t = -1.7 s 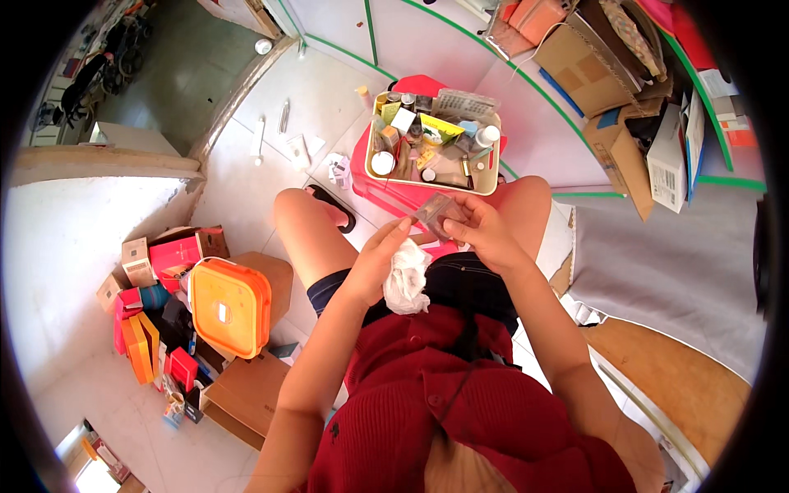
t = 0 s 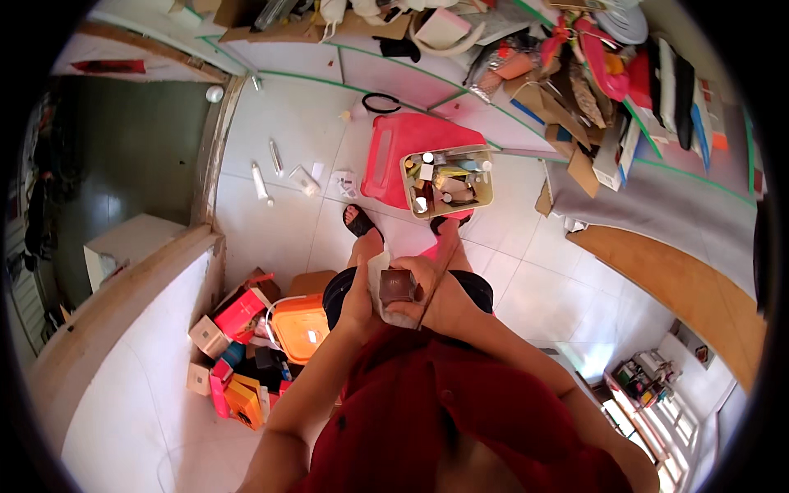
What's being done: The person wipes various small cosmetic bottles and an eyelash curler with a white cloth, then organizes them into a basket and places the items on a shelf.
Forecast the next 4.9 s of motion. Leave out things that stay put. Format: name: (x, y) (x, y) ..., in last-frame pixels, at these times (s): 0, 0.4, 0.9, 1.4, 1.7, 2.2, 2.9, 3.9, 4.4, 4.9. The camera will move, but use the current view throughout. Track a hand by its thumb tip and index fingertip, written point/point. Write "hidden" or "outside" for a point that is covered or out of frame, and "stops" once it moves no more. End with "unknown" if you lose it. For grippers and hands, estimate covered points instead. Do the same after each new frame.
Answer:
white cloth: (380, 286) (425, 296) (524, 339) (216, 284) (74, 312) hidden hidden hidden hidden outside
square brown perfume bottle: (397, 287) (447, 300) (377, 304) (231, 303) (143, 196) hidden hidden hidden hidden hidden
left hand: (364, 255)/(397, 254) (416, 262)/(448, 264) (506, 343)/(533, 315) (198, 257)/(212, 226) (55, 268)/(44, 251) unknown
right hand: (396, 307)/(397, 264) (446, 321)/(458, 275) (486, 347)/(532, 301) (261, 336)/(250, 238) (182, 262)/(167, 38) unknown

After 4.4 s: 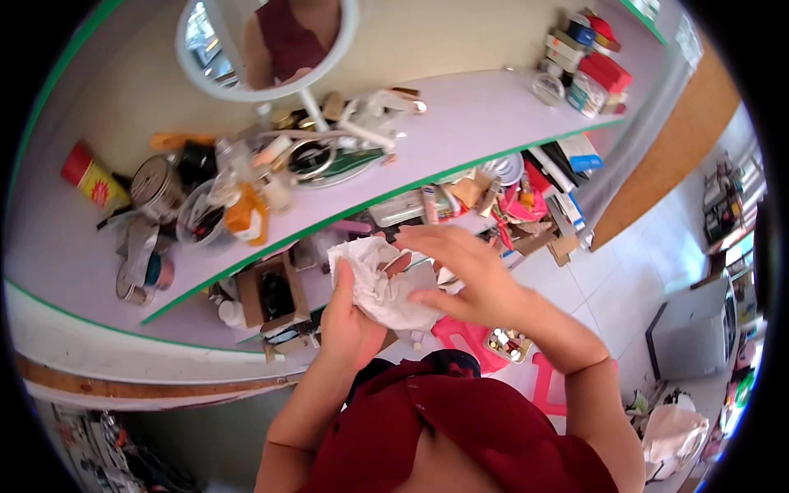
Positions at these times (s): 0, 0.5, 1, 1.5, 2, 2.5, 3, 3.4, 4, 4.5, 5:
white cloth: (382, 286) (484, 323) (437, 347) (465, 358) (509, 354) (503, 360) (489, 354) (473, 345) (524, 355) (550, 324) (484, 274)
left hand: (334, 259)/(377, 236) (461, 288)/(475, 285) (419, 321)/(433, 319) (454, 332)/(465, 336) (503, 325)/(507, 332) (495, 332)/(500, 340) (485, 336)/(485, 334) (468, 325)/(477, 330) (520, 329)/(524, 334) (555, 310)/(551, 308) (491, 290)/(488, 289)
right hand: (415, 289)/(404, 246) (486, 318)/(484, 279) (491, 284)/(491, 281) (510, 262)/(525, 251) (513, 277)/(519, 268) (491, 308)/(492, 302) (502, 349)/(502, 347) (504, 361)/(504, 360) (564, 357)/(563, 355) (555, 392)/(558, 383) (547, 388)/(552, 378)

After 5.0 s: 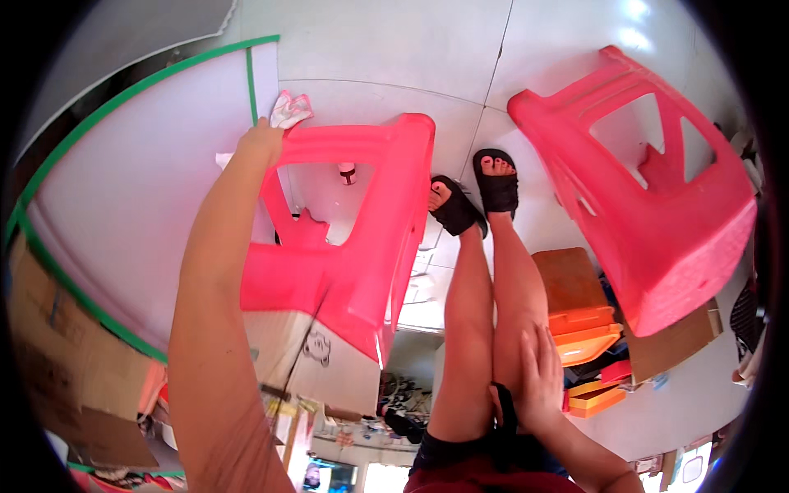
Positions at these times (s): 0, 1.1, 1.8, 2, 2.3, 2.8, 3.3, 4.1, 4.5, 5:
white cloth: (226, 160) (503, 370) outside outside outside outside outside outside outside outside
pink-edged cloth: (291, 110) (649, 214) outside outside hidden hidden outside stops
left hand: (271, 139)/(272, 133) (501, 333)/(533, 263) outside outside outside outside outside outside outside outside
right hand: (499, 387)/(528, 329) (530, 372)/(554, 336) outside outside unknown

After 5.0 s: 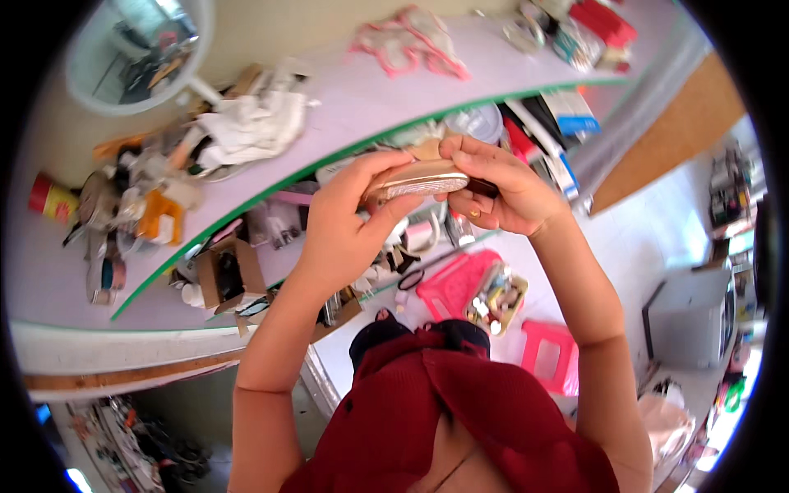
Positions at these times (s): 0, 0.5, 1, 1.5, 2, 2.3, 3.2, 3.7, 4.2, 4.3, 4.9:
cream basket of cosmetics: (497, 299) (497, 299) (497, 299) (497, 299) (485, 296) (499, 304) (549, 101) (523, 85) (505, 83) (487, 76) (433, 44)
pink-edged cloth: (409, 43) (409, 43) (409, 43) (409, 43) (409, 43) (409, 43) (409, 43) (409, 43) (323, 54) (324, 49) (254, 69)
gold oval case: (415, 184) (460, 312) (446, 323) (460, 322) (451, 314) (447, 305) outside outside (329, 16) (319, 22) (341, 101)
dark lipstick tube: (482, 189) (538, 318) (504, 300) hidden hidden hidden hidden hidden hidden hidden hidden
clear glass bottle: (524, 32) hidden hidden hidden hidden hidden hidden hidden hidden hidden (544, 25)
left hand: (411, 201)/(403, 164) (455, 314)/(460, 308) (458, 323)/(454, 327) (473, 322)/(467, 322) (457, 316)/(451, 316) (457, 309)/(450, 307) (424, 9)/(422, 33) (415, 4)/(410, 8) (311, 41)/(314, 29) (292, 39)/(289, 28) (359, 88)/(344, 41)
right hand: (464, 156)/(445, 153) (544, 300)/(540, 298) (505, 296)/(507, 297) (498, 301)/(504, 295) (515, 281)/(514, 280) (544, 307)/(544, 310) (655, 123)/(642, 136) (636, 109)/(626, 125) (622, 90)/(615, 109) (607, 77)/(601, 97) (537, 17)/(535, 40)

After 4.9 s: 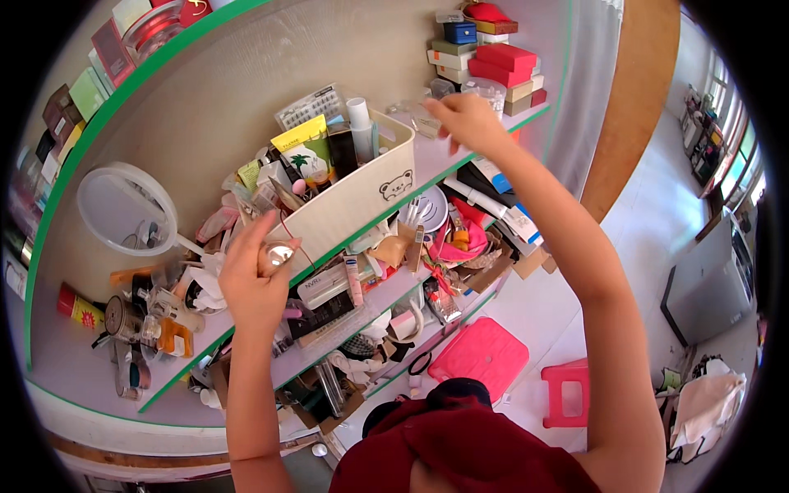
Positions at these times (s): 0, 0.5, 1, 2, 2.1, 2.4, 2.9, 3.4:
cream basket of cosmetics: (330, 191) (337, 166) (346, 156) (342, 158) (345, 158) (338, 161) (343, 157) (344, 157)
gold oval case: (277, 255) (282, 220) (294, 210) (282, 218) (284, 218) (280, 222) (286, 217) (284, 218)
clear glass bottle: (425, 122) (399, 110) stops
small clear plastic box: (441, 89) (441, 89) (441, 89) (437, 127) (436, 128) (435, 139) (440, 144) (440, 144)
black hair tie: hidden (445, 112) (445, 112) (445, 112) (445, 112) (445, 112) (441, 125) (435, 142)
left hand: (290, 240)/(269, 210) (296, 209)/(278, 197) (303, 198)/(291, 182) (300, 200)/(279, 188) (300, 200)/(280, 187) (293, 205)/(279, 188) (301, 200)/(280, 186) (298, 201)/(279, 186)
right hand: (428, 109)/(439, 129) (397, 127)/(403, 113) (446, 121)/(439, 106) (436, 85)/(435, 80) (437, 82)/(435, 77) (447, 131)/(440, 119) (431, 104)/(427, 100) (436, 126)/(420, 110)

